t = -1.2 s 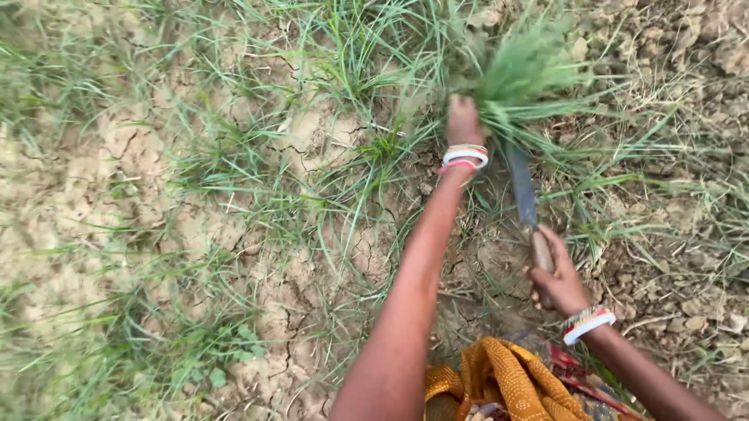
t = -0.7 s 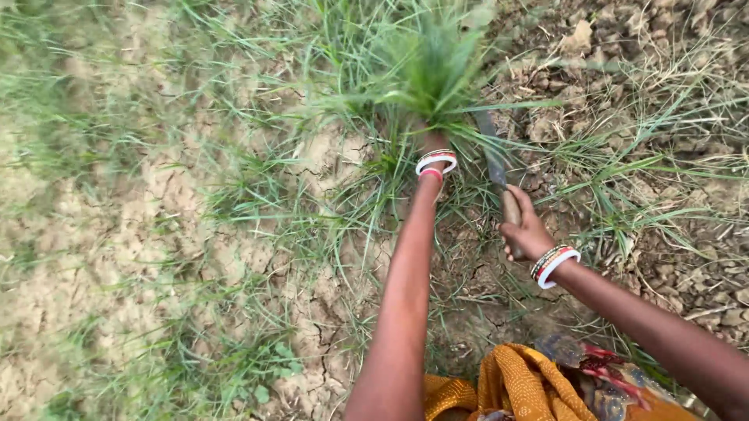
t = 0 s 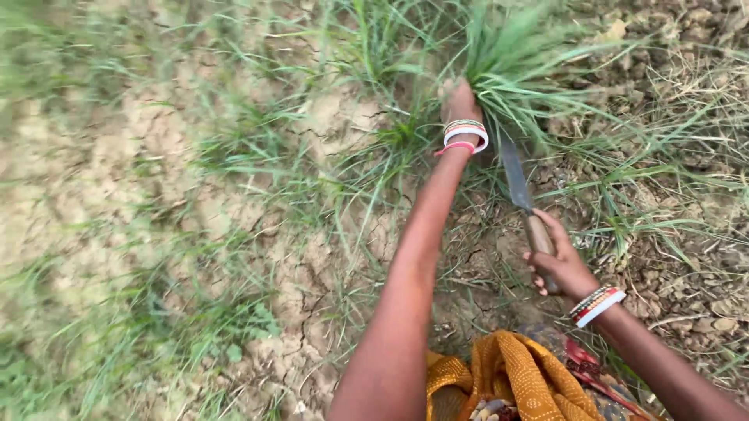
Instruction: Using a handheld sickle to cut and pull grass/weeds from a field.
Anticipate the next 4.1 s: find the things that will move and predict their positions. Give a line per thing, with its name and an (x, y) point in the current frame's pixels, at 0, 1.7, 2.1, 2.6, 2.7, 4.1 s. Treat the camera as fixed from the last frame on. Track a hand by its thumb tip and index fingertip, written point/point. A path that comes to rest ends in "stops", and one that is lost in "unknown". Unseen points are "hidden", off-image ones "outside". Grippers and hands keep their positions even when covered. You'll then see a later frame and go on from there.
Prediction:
curved sickle with wooden handle: (518, 187) hidden hidden (508, 157) (501, 157) (486, 232)
thick bunch of green grass: (506, 68) outside outside hidden hidden hidden
bunch of green grass: hidden hidden hidden (373, 108) (373, 108) (394, 126)
left hand: (465, 99)/(463, 83) outside outside (267, 134)/(260, 142) (288, 116)/(279, 128) (399, 143)/(394, 141)

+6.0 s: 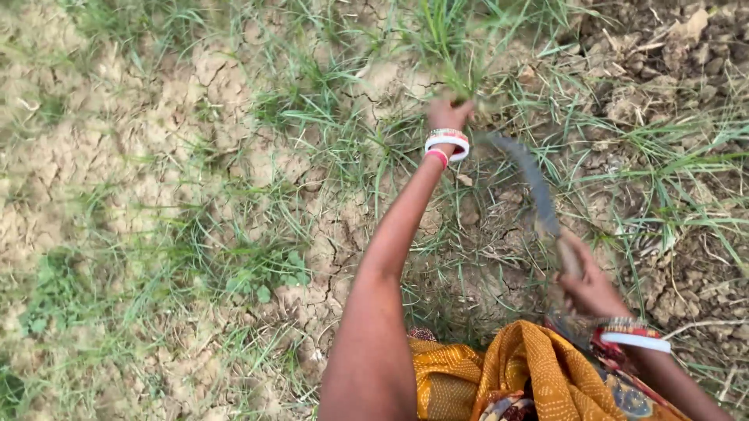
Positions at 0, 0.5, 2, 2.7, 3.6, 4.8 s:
curved sickle with wooden handle: (542, 199) (494, 160) (507, 189) (521, 194) (703, 339) (695, 313)
bunch of green grass: (463, 82) (449, 95) (439, 122) (411, 108) (620, 220) (648, 192)
left hand: (470, 96)/(466, 98) (458, 111)/(443, 107) (442, 135)/(442, 134) (413, 131)/(415, 124) (578, 226)/(589, 213) (642, 226)/(631, 194)
right hand: (556, 277)/(566, 233) (502, 227)/(512, 183) (525, 259)/(530, 215) (533, 265)/(542, 224) outside/(721, 400) (672, 400)/(705, 356)

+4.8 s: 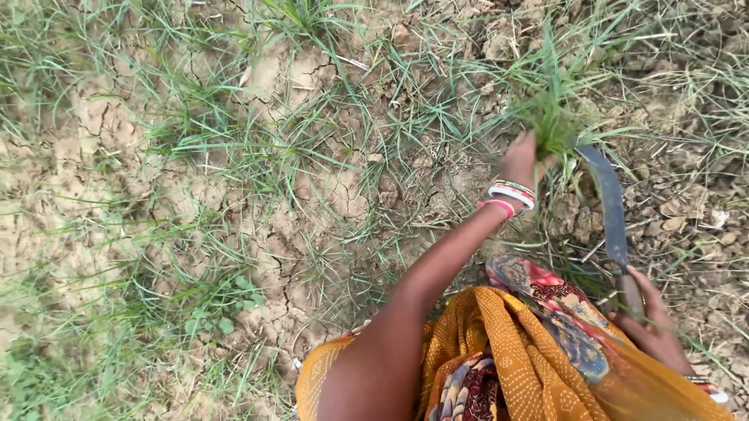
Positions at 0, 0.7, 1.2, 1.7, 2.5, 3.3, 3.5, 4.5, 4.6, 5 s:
curved sickle with wooden handle: (614, 228) (608, 228) (630, 179) (610, 199) (563, 150) (523, 102) (509, 86) hidden hidden hidden
bunch of green grass: (550, 120) (599, 126) (526, 85) (594, 86) (563, 43) (559, 27) (379, 140) (205, 329) (232, 351) (283, 399)
left hand: (553, 156)/(534, 128) (549, 145)/(566, 134) (531, 113)/(521, 104) (550, 107)/(557, 98) (524, 73)/(524, 61) (533, 40)/(538, 29) (352, 164)/(349, 156) (227, 334)/(210, 331) (244, 344)/(230, 341) (290, 420)/(293, 418)
right hand: (610, 315)/(629, 267) (615, 317)/(621, 268) (622, 268)/(649, 217) (621, 292)/(634, 240) (565, 229)/(579, 180) (625, 166)/(620, 184) (539, 181)/(546, 130) unknown

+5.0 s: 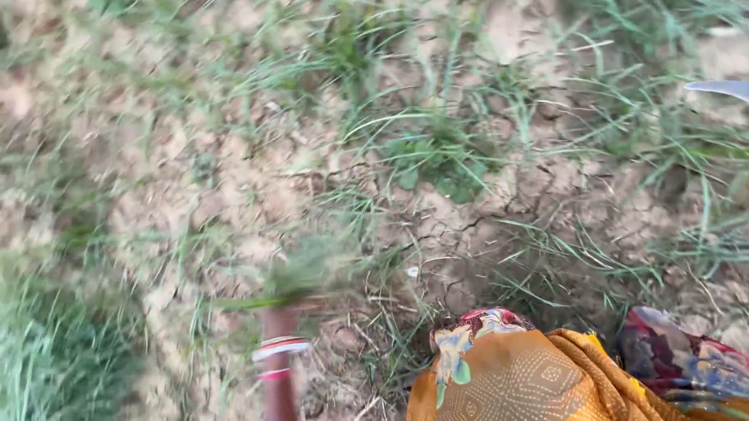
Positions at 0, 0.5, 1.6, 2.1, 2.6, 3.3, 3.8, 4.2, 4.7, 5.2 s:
curved sickle with wooden handle: hidden outside outside outside (731, 223) (730, 241) (699, 277) (700, 264) (685, 241) (660, 279)
bunch of green grass blades: hidden hidden (673, 140) (683, 146) (665, 142) (652, 143) (625, 145) (608, 143) (622, 130) (681, 166)
left hand: (296, 296)/(294, 293) (244, 301)/(240, 283) (662, 148)/(668, 124) (669, 146)/(683, 134) (654, 141)/(671, 131) (652, 144)/(652, 138) (619, 153)/(623, 148) (604, 168)/(598, 160) (627, 155)/(621, 149) (674, 189)/(683, 175)

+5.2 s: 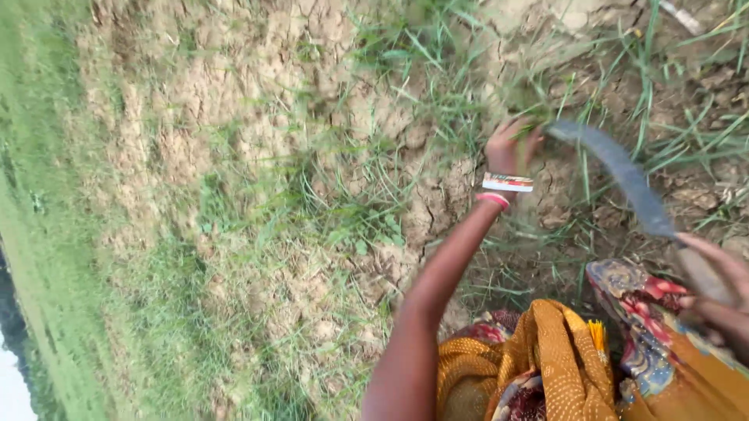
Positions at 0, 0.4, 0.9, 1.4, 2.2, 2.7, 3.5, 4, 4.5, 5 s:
curved sickle with wooden handle: (641, 199) (591, 178) (538, 194) (545, 206) (561, 168) (569, 201) (530, 175) (540, 188) (536, 135) (528, 148)
bunch of green grass blades: (527, 111) (454, 155) (456, 132) (434, 127) (470, 99) (507, 79) (450, 111) (402, 106) (442, 84) (457, 72)
left hand: (540, 131)/(534, 117) (467, 165)/(467, 164) (470, 159)/(451, 143) (447, 147)/(443, 142) (492, 123)/(479, 114) (501, 109)/(492, 99) (464, 138)/(452, 129) (423, 110)/(420, 111) (465, 110)/(450, 107) (461, 104)/(453, 94)
right hand: (687, 305)/(682, 243) (638, 268)/(635, 213) (571, 262)/(568, 215) (593, 278)/(587, 230) (589, 250)/(591, 195) (618, 286)/(616, 226) (569, 250)/(565, 201) (589, 261)/(585, 210) (569, 208)/(570, 159) (557, 221)/(560, 173)

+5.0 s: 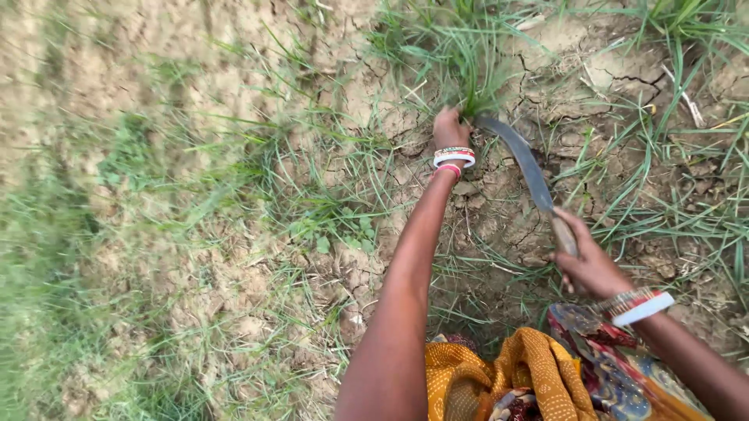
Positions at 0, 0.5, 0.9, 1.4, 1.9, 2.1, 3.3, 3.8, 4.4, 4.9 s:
curved sickle with wooden handle: (535, 181) (578, 190) (539, 144) (529, 143) (694, 161) outside (663, 96) (669, 163) outside outside
bunch of green grass blades: (472, 88) (402, 91) (421, 72) (426, 61) (459, 21) outside outside outside outside outside
left hand: (466, 121)/(462, 108) (427, 108)/(419, 106) (443, 96)/(429, 86) (447, 97)/(440, 97) (499, 57)/(483, 50) (593, 20)/(576, 15) (630, 24)/(619, 20) (585, 13)/(574, 4) (625, 41)/(613, 31) (655, 28)/(641, 25)
right hand: (549, 257)/(558, 212) (598, 275)/(605, 224) (540, 214)/(554, 173) (539, 216)/(553, 174) (661, 253)/(695, 212) (713, 253)/outside (630, 175)/(664, 133) (632, 248)/(668, 210) (720, 215)/outside (720, 210)/outside

